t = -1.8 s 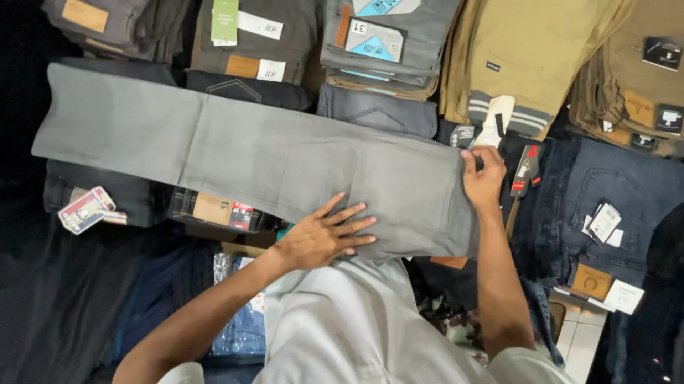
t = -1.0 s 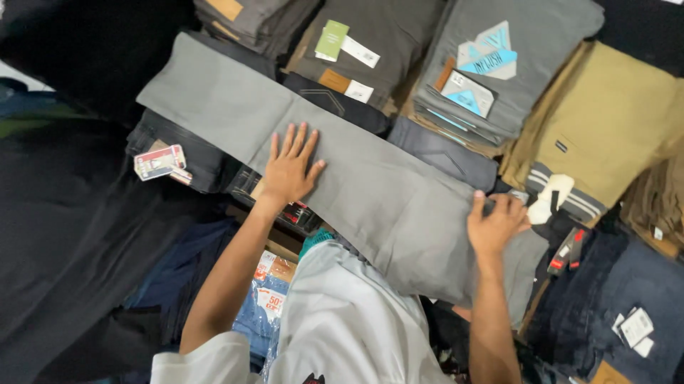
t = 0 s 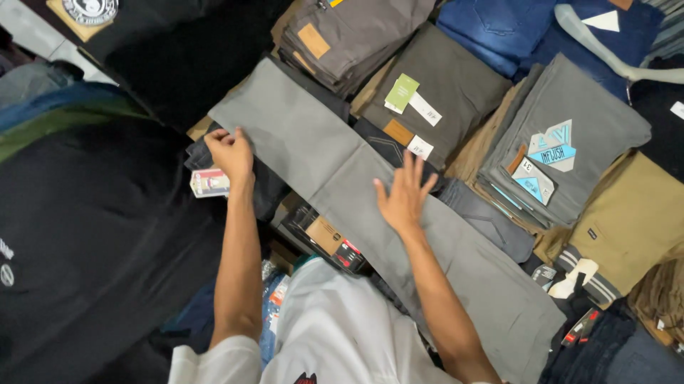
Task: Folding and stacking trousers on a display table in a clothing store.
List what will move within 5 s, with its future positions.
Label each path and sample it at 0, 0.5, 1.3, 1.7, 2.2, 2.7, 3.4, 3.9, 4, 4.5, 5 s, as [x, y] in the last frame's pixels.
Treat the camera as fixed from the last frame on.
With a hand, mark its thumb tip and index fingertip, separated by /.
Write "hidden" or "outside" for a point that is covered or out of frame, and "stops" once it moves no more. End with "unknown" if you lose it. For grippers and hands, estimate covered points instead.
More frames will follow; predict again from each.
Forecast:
grey trousers with blue tags: [390, 219] [380, 194] [372, 202] [373, 208] [427, 258] [451, 282] [455, 303] [448, 255] [427, 268] [427, 259] [414, 250]
left hand: [240, 129]/[226, 132] [226, 127]/[225, 125] [234, 127]/[225, 128] [269, 138]/[265, 137] [369, 287]/[391, 222] [370, 212]/[359, 178] [451, 332]/[463, 291] [366, 281]/[393, 280] [328, 262]/[352, 252] [383, 216]/[363, 199] [367, 214]/[351, 199]
right hand: [377, 182]/[393, 177] [315, 134]/[337, 118] [311, 148]/[334, 120] [322, 187]/[341, 166] [481, 238]/[466, 225] [475, 301]/[493, 300] outside [403, 285]/[429, 262] [358, 302]/[365, 267] [486, 274]/[509, 275] [463, 256]/[482, 266]

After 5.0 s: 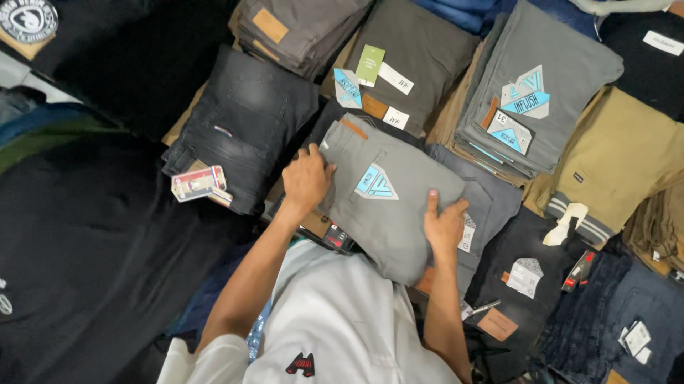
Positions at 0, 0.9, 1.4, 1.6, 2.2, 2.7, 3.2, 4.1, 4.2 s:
grey trousers with blue tags: [385, 197] [380, 202] [384, 207] [390, 211] [405, 214] [408, 222] [394, 211] stops
left hand: [332, 169]/[313, 157] [333, 162]/[309, 149] [328, 158]/[317, 155] [327, 162]/[316, 156] [359, 129]/[331, 125] [372, 155]/[356, 115] [348, 162]/[343, 135] [347, 164]/[328, 153] [349, 161]/[332, 156]
right hand: [434, 194]/[456, 201] [454, 203]/[456, 205] [451, 177]/[446, 185] [463, 177]/[457, 191] [447, 194]/[468, 189] [449, 195]/[477, 187] [366, 153]/[362, 123] [431, 217]/[473, 209] [437, 218]/[465, 212]

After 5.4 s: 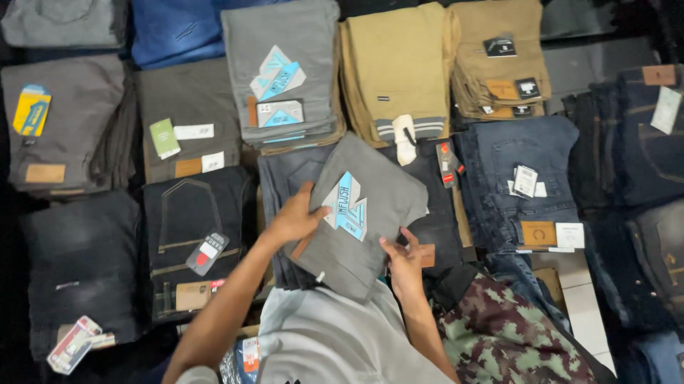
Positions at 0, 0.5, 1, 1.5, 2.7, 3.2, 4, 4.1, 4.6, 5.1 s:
grey trousers with blue tags: [358, 213] [459, 75] [411, 55] [419, 73] [416, 65] stops
grey trousers with blue tags: [282, 69] [282, 69] [282, 69] [282, 69] [304, 60] [299, 68] [258, 171] [252, 176] [276, 211] [281, 216]
left hand: [329, 209]/[317, 192] [409, 105]/[392, 82] [395, 79]/[369, 85] [400, 90]/[380, 96] [275, 166]/[281, 161] [270, 194]/[252, 172] [121, 225]/[168, 220] [56, 223]/[89, 250] [210, 248]/[185, 206] [214, 238]/[218, 215]
right hand: [377, 236]/[401, 228] [482, 102]/[518, 75] [434, 48]/[452, 25] [384, 2]/[394, 6] [282, 135]/[271, 96] [256, 117]/[256, 104] [212, 210]/[215, 213] [279, 175]/[277, 172] [358, 193]/[388, 199] [376, 196]/[405, 199]

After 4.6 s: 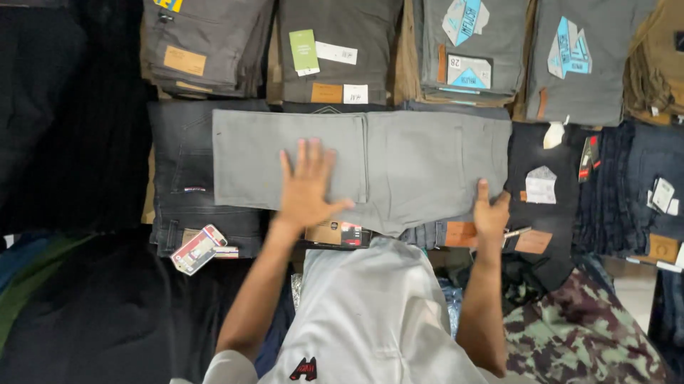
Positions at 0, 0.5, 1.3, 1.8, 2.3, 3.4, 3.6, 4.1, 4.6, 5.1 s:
grey trousers with blue tags: [366, 169] [370, 174] [333, 175] [318, 167] [295, 161] [309, 158] [329, 162] [393, 164] [386, 159] [407, 148]
left hand: [355, 205]/[331, 154] [343, 191]/[354, 169] [159, 182]/[144, 175] [162, 187]/[131, 200] [160, 186]/[162, 190] [175, 179]/[152, 189] [184, 183]/[155, 191] [387, 130]/[386, 113] [482, 128]/[482, 113] [519, 209]/[533, 193]
right hand: [482, 179]/[499, 191] [500, 187]/[523, 197] [537, 210]/[533, 216] [503, 184]/[530, 180] [258, 197]/[255, 188] [291, 162]/[296, 136] [380, 143]/[393, 119] [483, 128]/[500, 118] [534, 121]/[538, 133] [541, 118]/[547, 117]

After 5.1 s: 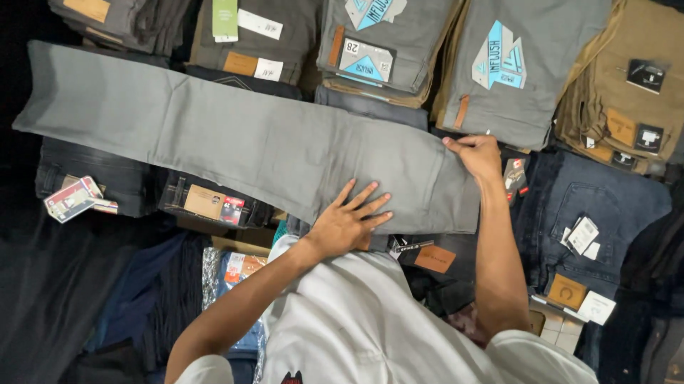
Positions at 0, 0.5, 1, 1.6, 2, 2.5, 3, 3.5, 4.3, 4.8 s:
grey trousers with blue tags: [273, 149] [281, 150] [285, 150] [281, 144] [281, 146] [266, 138] [265, 131] [265, 138] [292, 144] [276, 133]
left hand: [372, 229]/[389, 216] [362, 236]/[355, 231] [367, 236]/[374, 228] [362, 235]/[362, 232] [359, 237]/[361, 223] [351, 117]/[341, 110] [349, 109]/[337, 106] [330, 106]/[324, 110] [239, 71]/[230, 76] [125, 43]/[117, 48]
right hand: [444, 144]/[454, 144] [453, 144]/[462, 144] [455, 145]/[462, 144] [461, 138]/[465, 146] [457, 144]/[466, 153] [463, 143]/[469, 156] [466, 142]/[471, 155] [472, 142]/[476, 151] [456, 131]/[462, 136] [410, 115]/[447, 109]

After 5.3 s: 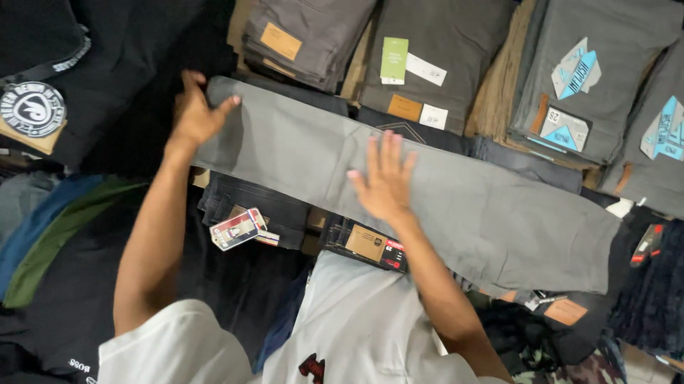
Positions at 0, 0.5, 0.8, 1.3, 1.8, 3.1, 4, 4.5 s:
grey trousers with blue tags: [411, 192] [402, 188] [419, 197] [493, 229] [489, 238] [479, 241] [405, 216] [405, 212]
left hand: [235, 100]/[200, 80] [212, 110]/[199, 113] [253, 143]/[262, 152] [516, 274]/[507, 251] [386, 212]/[380, 178] [344, 179]/[339, 186] [335, 168]/[336, 152] [364, 129]/[353, 123]
right hand: [352, 173]/[375, 137] [276, 176]/[276, 134] [433, 177]/[455, 148] [485, 223]/[483, 214] [469, 223]/[484, 222] [597, 282]/[608, 291] [344, 222]/[338, 208] [421, 213]/[436, 194]

